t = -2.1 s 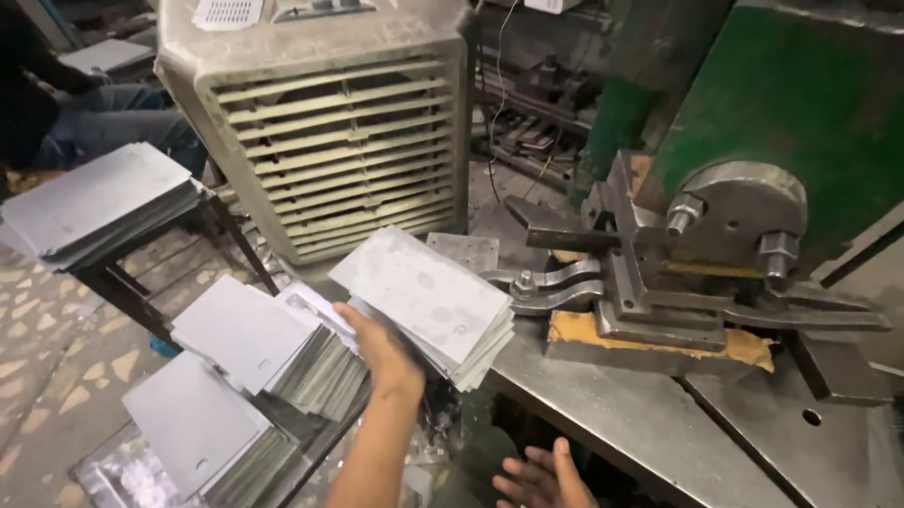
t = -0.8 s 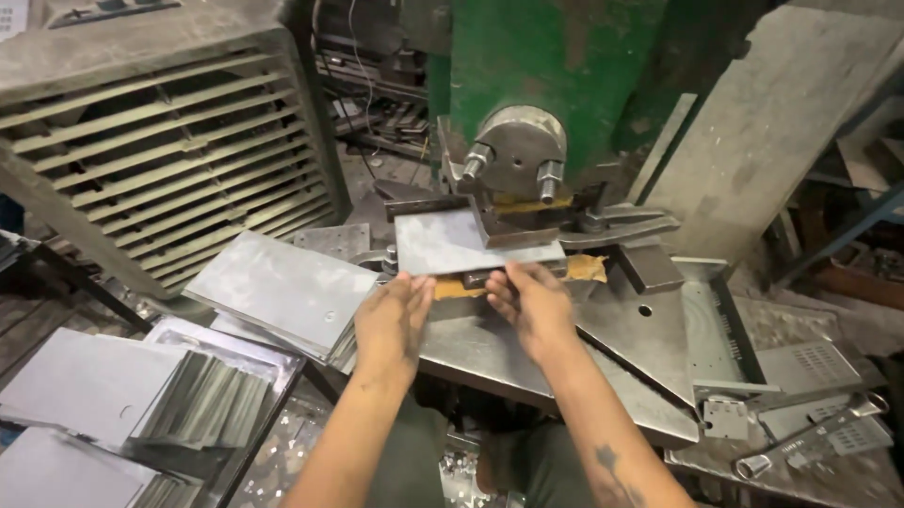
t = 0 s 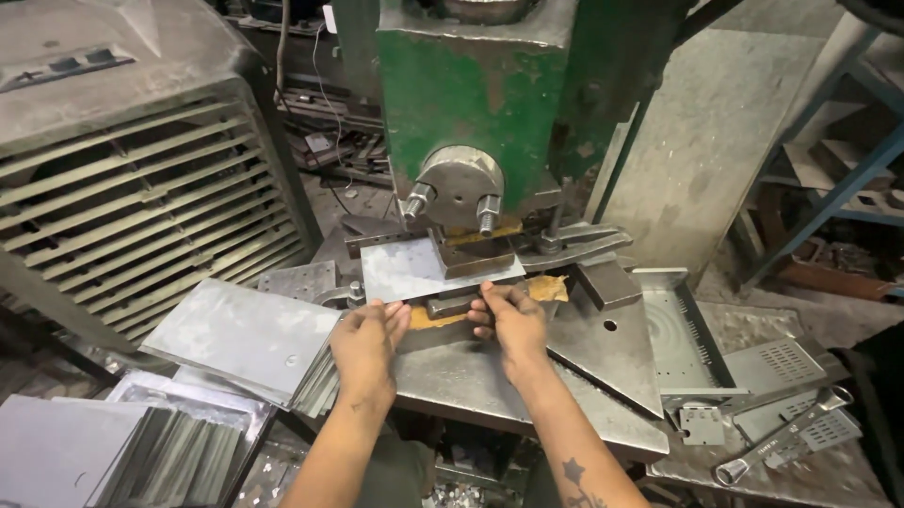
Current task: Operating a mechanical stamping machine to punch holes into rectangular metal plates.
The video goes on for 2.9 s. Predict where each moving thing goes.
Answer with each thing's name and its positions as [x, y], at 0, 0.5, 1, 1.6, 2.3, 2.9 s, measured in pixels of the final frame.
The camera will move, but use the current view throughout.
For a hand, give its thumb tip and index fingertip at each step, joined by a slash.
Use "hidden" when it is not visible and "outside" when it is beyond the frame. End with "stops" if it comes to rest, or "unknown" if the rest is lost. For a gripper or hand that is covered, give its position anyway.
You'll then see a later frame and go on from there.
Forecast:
rectangular metal plate: [438, 265] [440, 265] [445, 267] [520, 366] [512, 367] [511, 369]
left hand: [375, 305]/[386, 304] [375, 302]/[389, 306] [318, 317]/[339, 315] [151, 351]/[139, 352] [150, 344]/[152, 352] [146, 349]/[145, 348]
right hand: [488, 285]/[486, 294] [487, 285]/[485, 295] [487, 283]/[480, 282] [561, 391]/[554, 393] [513, 408]/[506, 424] [473, 407]/[464, 425]

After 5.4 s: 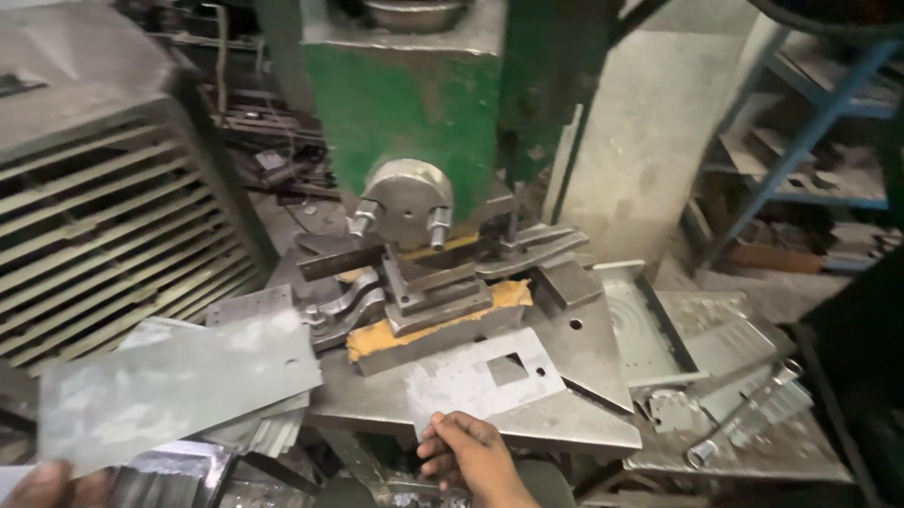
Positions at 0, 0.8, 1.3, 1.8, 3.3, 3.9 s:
rectangular metal plate: hidden [387, 294] [391, 285] [394, 286] [451, 391] [451, 391]
rectangular metal plate: hidden [173, 390] [173, 390] [173, 390] [229, 330] [397, 253]
right hand: [439, 417]/[429, 436] [441, 305]/[441, 310] [441, 293]/[443, 306] [441, 296]/[444, 308] [481, 370]/[477, 385] [443, 270]/[443, 274]

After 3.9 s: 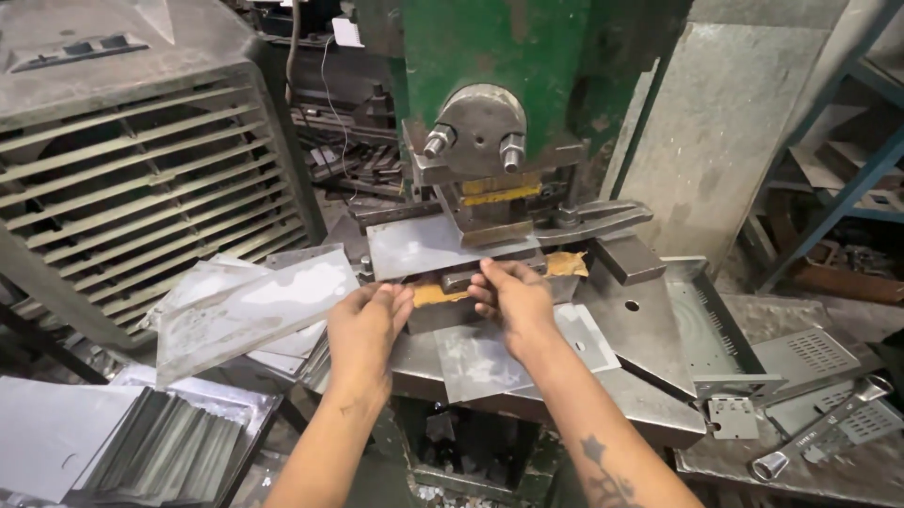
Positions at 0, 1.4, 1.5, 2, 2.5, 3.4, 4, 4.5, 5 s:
rectangular metal plate: [449, 243] [476, 276] [508, 300] [514, 360] [514, 360] [514, 360] [514, 360] [514, 360] hidden
rectangular metal plate: [257, 316] [217, 332] [194, 331] [461, 289] [458, 276] [449, 244] [453, 247] [465, 263] [520, 366]
rectangular metal plate: hidden hidden hidden [246, 312] [246, 312] [246, 312] [247, 317] [245, 332] [424, 323]
left hand: [386, 287]/[394, 282] [110, 431]/[110, 398] [86, 430]/[79, 407] [349, 322]/[360, 324] [361, 300]/[379, 309] [378, 284]/[365, 274] [162, 341]/[129, 352] [117, 393]/[140, 394] [298, 357]/[305, 369]
right hand: [491, 264]/[491, 268] [517, 287]/[515, 289] [544, 327]/[542, 332] [511, 335]/[506, 335] [490, 304]/[484, 302] [487, 257]/[488, 272] [489, 264]/[490, 279] [505, 269]/[505, 272] [549, 371]/[542, 384]

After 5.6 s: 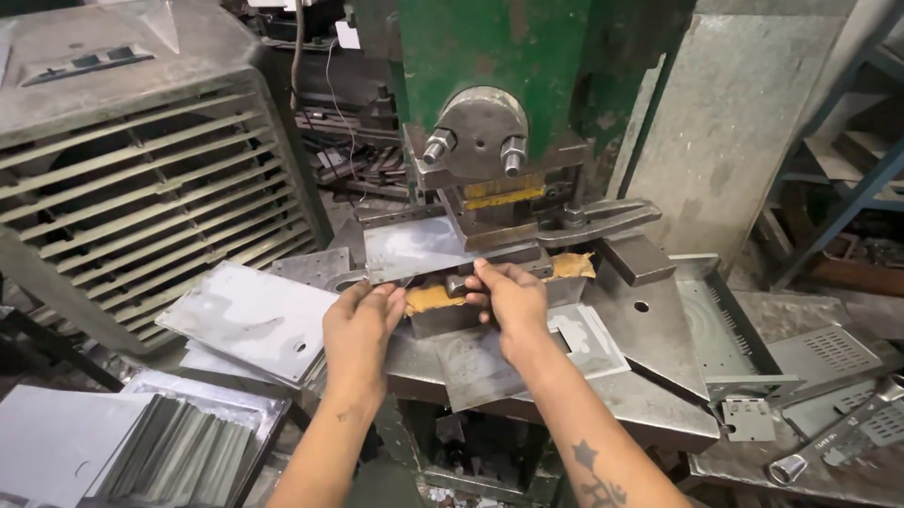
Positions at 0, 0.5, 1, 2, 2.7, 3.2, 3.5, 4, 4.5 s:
rectangular metal plate: [445, 246] [447, 243] [449, 247] [451, 245] [504, 362] stops
rectangular metal plate: [251, 319] [251, 319] [251, 319] [272, 325] [458, 307] [462, 270] [441, 249] [450, 244] [448, 237]
left hand: [378, 290]/[377, 280] [385, 296]/[366, 283] [166, 329]/[139, 356] [176, 349]/[154, 352] [349, 344]/[367, 339] [376, 306]/[389, 305] [374, 289]/[383, 283] [382, 291]/[369, 282] [220, 324]/[169, 311]
right hand: [482, 262]/[480, 274] [486, 259]/[485, 271] [487, 261]/[486, 275] [497, 252]/[495, 259] [545, 353]/[538, 366] [504, 294]/[495, 298] [482, 263]/[482, 275] [490, 258]/[491, 274] [492, 251]/[488, 256]

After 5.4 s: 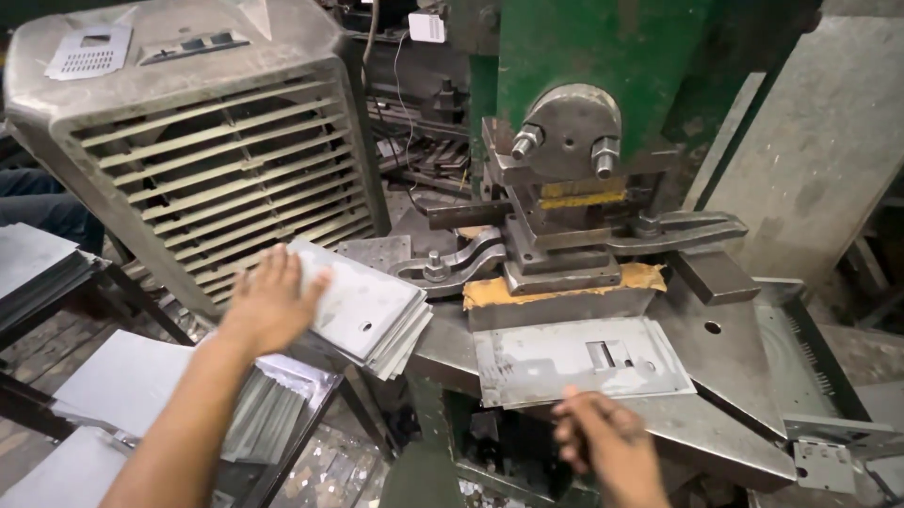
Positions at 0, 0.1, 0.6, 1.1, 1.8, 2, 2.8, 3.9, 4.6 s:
rectangular metal plate: [339, 296] [347, 306] [516, 286] [536, 283] [517, 247] [517, 247] [525, 245] [581, 360] [571, 364]
rectangular metal plate: hidden hidden [324, 294] [324, 294] [324, 294] [324, 294] [324, 294] [324, 294] [518, 286]
left hand: [326, 267]/[293, 246] [358, 280]/[317, 251] [425, 305]/[384, 284] [441, 277]/[454, 283] [446, 258]/[453, 262] [443, 261]/[446, 264] [465, 284]/[449, 262] [286, 235]/[257, 211] [452, 294]/[413, 266]
right hand: [574, 397]/[567, 414] [518, 408]/[510, 411] [579, 316]/[573, 318] [605, 295]/[601, 293] [574, 271]/[572, 269] [559, 266]/[556, 273] [562, 264]/[564, 278] [619, 384]/[615, 395] [597, 303]/[586, 302]

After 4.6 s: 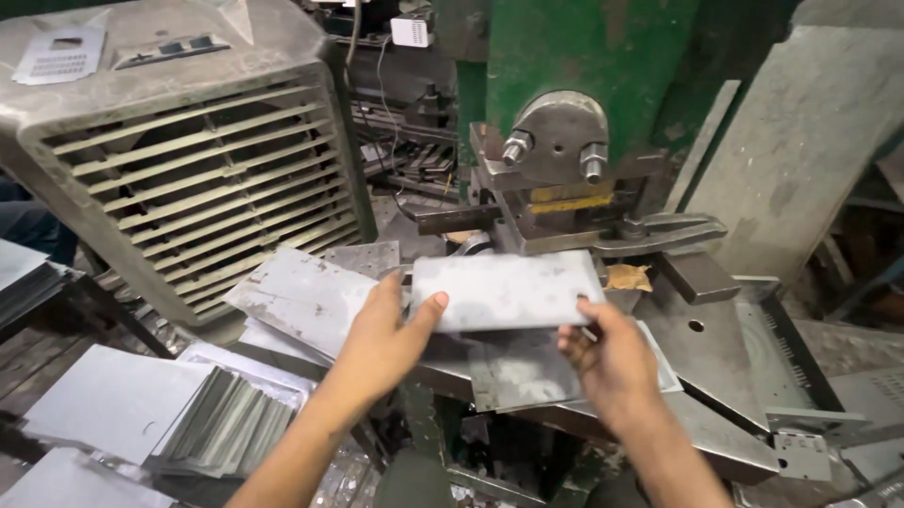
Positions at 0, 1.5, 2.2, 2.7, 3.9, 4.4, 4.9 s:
rectangular metal plate: [506, 291] [507, 242] [540, 286] [570, 361] stops
rectangular metal plate: [304, 299] [304, 299] [304, 299] [331, 306] [512, 254] [516, 244] [519, 244]
left hand: [440, 300]/[399, 273] [460, 293]/[438, 271] [353, 246]/[345, 237] [349, 288]/[305, 255] [431, 279]/[441, 283] [441, 289]/[451, 286] [447, 290]/[456, 286]
right hand: [583, 304]/[572, 303] [553, 258]/[535, 273] [574, 316]/[566, 316] [545, 382]/[537, 401] [582, 267]/[573, 272] [536, 269]/[522, 279] [537, 271]/[524, 279]

